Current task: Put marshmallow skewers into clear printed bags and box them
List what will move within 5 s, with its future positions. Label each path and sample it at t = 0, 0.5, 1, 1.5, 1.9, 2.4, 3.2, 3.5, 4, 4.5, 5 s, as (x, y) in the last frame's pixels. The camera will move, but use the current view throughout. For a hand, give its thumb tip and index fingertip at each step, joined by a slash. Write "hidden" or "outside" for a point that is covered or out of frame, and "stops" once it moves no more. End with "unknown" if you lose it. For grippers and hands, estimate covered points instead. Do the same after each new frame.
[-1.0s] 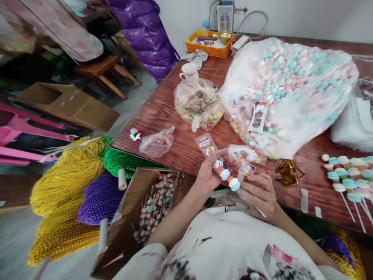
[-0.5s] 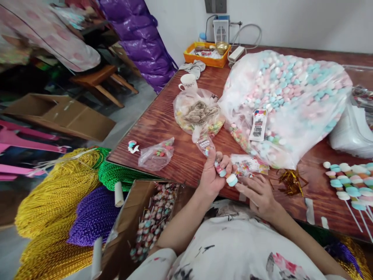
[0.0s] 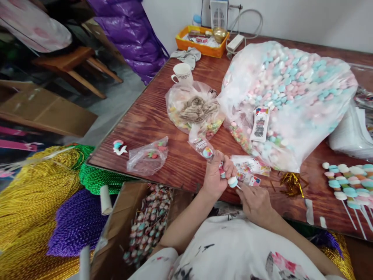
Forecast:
marshmallow skewer: (229, 178) (228, 171) (229, 174) (229, 168) (229, 170) (228, 165) (225, 166) (226, 169) stops
left hand: (220, 151)/(220, 167) (219, 145)/(220, 160) (216, 147)/(222, 165) (219, 150)/(225, 157) (220, 156)/(224, 166) (215, 149)/(217, 148) (217, 147)/(219, 153) (222, 152)/(222, 160) (217, 149)/(219, 152) (215, 147)/(220, 157) (203, 146)/(215, 158)
right hand: (240, 192)/(236, 186) (240, 189)/(237, 179) (239, 183)/(241, 192) (245, 181)/(240, 180) (241, 181)/(240, 187) (244, 179)/(242, 182) (241, 181)/(238, 181) (239, 179)/(240, 188) (240, 181)/(239, 188) (237, 183)/(236, 190) (235, 182)/(236, 191)

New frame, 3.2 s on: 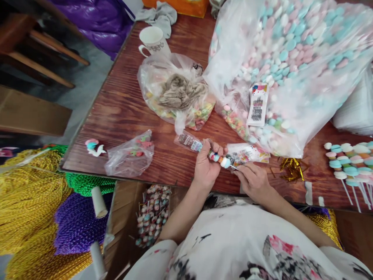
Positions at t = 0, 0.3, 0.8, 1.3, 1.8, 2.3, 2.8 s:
left hand: (208, 139)/(211, 145) (214, 146)/(216, 153) (207, 142)/(211, 146) (205, 139)/(213, 151) (191, 139)/(207, 152) (190, 141)/(209, 154) (199, 141)/(212, 144)
right hand: (239, 174)/(235, 173) (237, 172)/(238, 180) (237, 173)/(237, 180) (234, 176)/(234, 183) (232, 176)/(234, 184) (232, 177)/(238, 187) (238, 172)/(234, 176)

